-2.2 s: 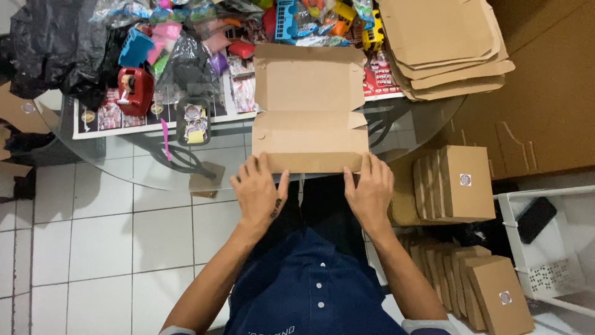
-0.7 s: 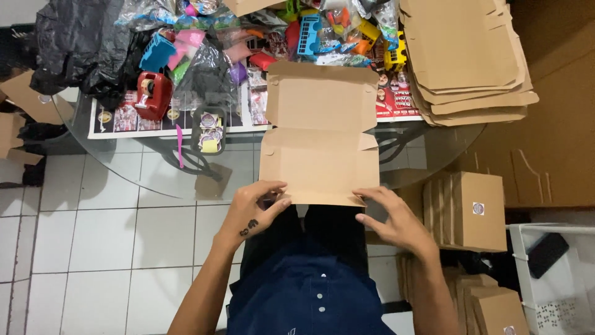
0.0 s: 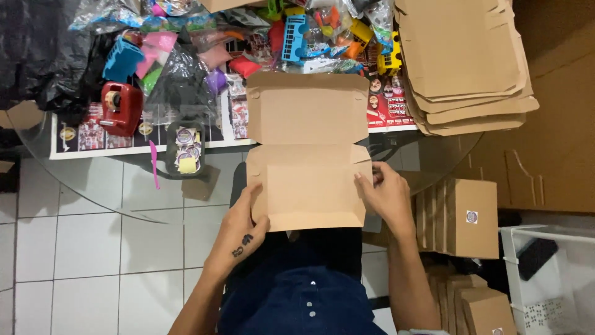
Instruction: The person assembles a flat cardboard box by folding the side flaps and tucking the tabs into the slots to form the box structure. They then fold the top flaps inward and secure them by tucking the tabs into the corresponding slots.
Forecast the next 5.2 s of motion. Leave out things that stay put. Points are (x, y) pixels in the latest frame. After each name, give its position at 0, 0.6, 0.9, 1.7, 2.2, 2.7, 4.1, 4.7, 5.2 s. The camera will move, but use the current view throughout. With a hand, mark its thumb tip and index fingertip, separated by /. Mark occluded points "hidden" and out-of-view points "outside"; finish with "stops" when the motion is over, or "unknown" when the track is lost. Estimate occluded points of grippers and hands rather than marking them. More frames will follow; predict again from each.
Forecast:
brown cardboard box blank: (309, 152) (305, 155) (315, 156) (301, 152) (279, 176) (286, 165) (301, 154) stops
left hand: (259, 220)/(255, 186) (264, 165)/(246, 159) (268, 149)/(267, 147) (261, 153)/(233, 131) (328, 148)/(307, 141) (312, 163)/(311, 174) (350, 161)/(351, 163) (353, 159)/(354, 160) (355, 176)/(355, 173)
right hand: (357, 176)/(368, 169) (355, 151)/(353, 145) (366, 151)/(364, 144) (338, 126)/(333, 115) (336, 175)/(330, 132) (342, 190)/(328, 157) (356, 156)/(351, 164) (358, 166)/(355, 167) (359, 164)/(355, 167)

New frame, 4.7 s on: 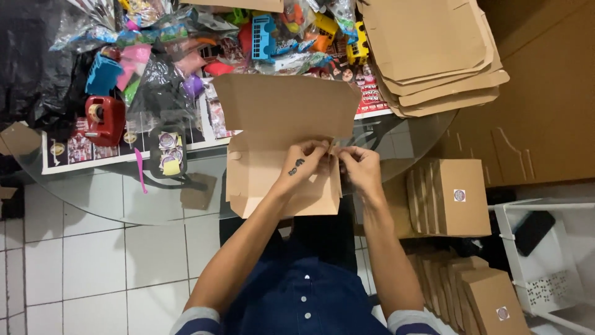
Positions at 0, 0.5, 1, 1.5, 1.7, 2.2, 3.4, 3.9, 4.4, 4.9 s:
brown cardboard box blank: (284, 144) (284, 147) (285, 142) (291, 141) (292, 141) (292, 146) (297, 159) (294, 158) (294, 147) (298, 144)
left hand: (330, 145)/(332, 148) (333, 162)/(334, 159) (332, 148)/(332, 149) (332, 157)/(333, 155) (334, 158)/(336, 156) (235, 158)/(221, 140) (248, 167)/(251, 171) (248, 168)/(254, 172) (251, 148)/(254, 154) (247, 157)/(247, 148)
right hand: (338, 153)/(335, 155) (338, 152)/(335, 155) (336, 152)/(335, 156) (333, 151)/(339, 154) (335, 146)/(343, 149) (337, 145)/(341, 156) (339, 149)/(341, 154) (331, 144)/(336, 157) (330, 144)/(334, 144) (343, 129)/(349, 116)

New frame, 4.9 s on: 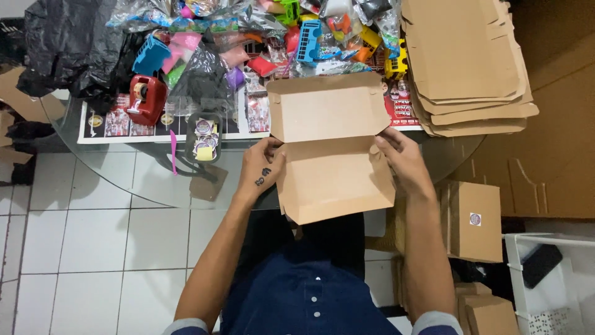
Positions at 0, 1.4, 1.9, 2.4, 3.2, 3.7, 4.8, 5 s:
brown cardboard box blank: (331, 147) (321, 154) (321, 155) (321, 156) (318, 145) (319, 151) stops
left hand: (281, 153)/(281, 145) (366, 158)/(364, 162) (365, 161)/(365, 164) (367, 159)/(363, 165) (368, 155)/(361, 158) (288, 166)/(290, 148) (102, 107)/(108, 109) (124, 101)/(123, 118)
right hand: (377, 138)/(382, 126) (374, 157)/(370, 160) (375, 156)/(370, 161) (371, 161)/(368, 163) (376, 158)/(378, 157) (356, 152)/(352, 147) (287, 174)/(287, 157) (288, 176)/(288, 156)

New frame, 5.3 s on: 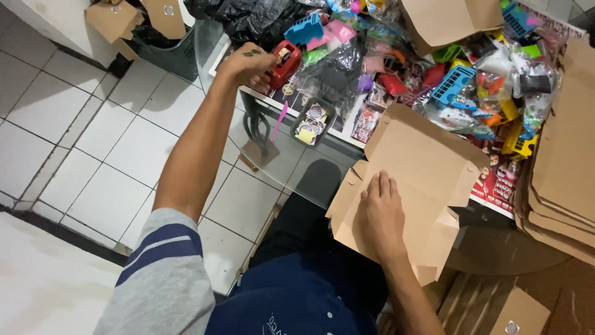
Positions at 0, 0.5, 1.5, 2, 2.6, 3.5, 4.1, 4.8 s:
piece of clear tape: hidden (270, 70) (396, 174) (392, 177) (381, 171) (376, 172) hidden hidden
left hand: (274, 62)/(274, 71) (272, 68)/(270, 76) (391, 172)/(399, 170) (379, 184)/(401, 164) (371, 175)/(377, 164) (366, 180)/(374, 172) (313, 129)/(323, 121) (287, 55)/(272, 67)
right hand: (366, 193)/(376, 176) (366, 193)/(376, 177) (399, 180)/(396, 169) (393, 182)/(389, 180) (385, 178)/(381, 180) (378, 173)/(383, 180) (374, 188)/(382, 174) (376, 191)/(389, 186)

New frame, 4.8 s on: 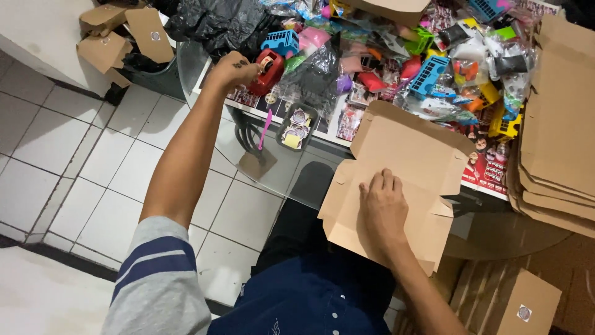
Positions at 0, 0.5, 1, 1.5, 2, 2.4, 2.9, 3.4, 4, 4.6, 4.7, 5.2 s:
piece of clear tape: hidden hidden (254, 76) (251, 79) (289, 106) (376, 179) (383, 196) (400, 189) (440, 198) (441, 195) (434, 196) (429, 194)
left hand: (263, 64)/(249, 78) (257, 76)/(255, 83) (255, 78)/(254, 83) (253, 83)/(254, 86) (297, 103)/(295, 107) (372, 178)/(376, 182) (375, 197)/(404, 174) (393, 186)/(406, 155) (391, 208)/(392, 172) (392, 213)/(409, 185) stops
right hand: (364, 186)/(377, 180) (364, 184)/(378, 177) (365, 182)/(378, 175) (366, 182)/(379, 175) (367, 183)/(380, 165) (372, 184)/(380, 172) (385, 201)/(382, 197) (400, 190)/(398, 189) (441, 198)/(437, 198) (443, 196)/(441, 196) (435, 198)/(432, 197) (433, 195)/(429, 194)

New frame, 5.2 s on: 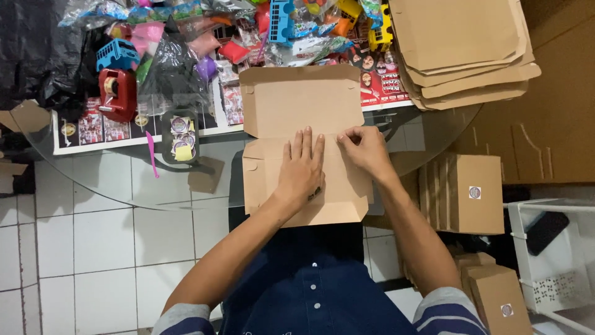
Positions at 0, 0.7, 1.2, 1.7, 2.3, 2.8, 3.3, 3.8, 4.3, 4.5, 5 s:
left hand: (319, 172)/(321, 137) (319, 171)/(321, 138) (318, 171)/(321, 138) (318, 172)/(321, 138) (319, 172)/(321, 137) (321, 174)/(332, 136) (323, 160)/(330, 142) (318, 159)/(326, 144) (315, 164)/(327, 143) stops
right hand: (341, 137)/(339, 137) (340, 138)/(338, 138) (339, 137)/(341, 138) (338, 139)/(338, 140) (339, 136)/(340, 137) (340, 137)/(342, 139) (341, 137)/(351, 145) (338, 138)/(351, 142) (339, 139)/(338, 131) (342, 147)/(340, 142) (343, 153)/(343, 145)

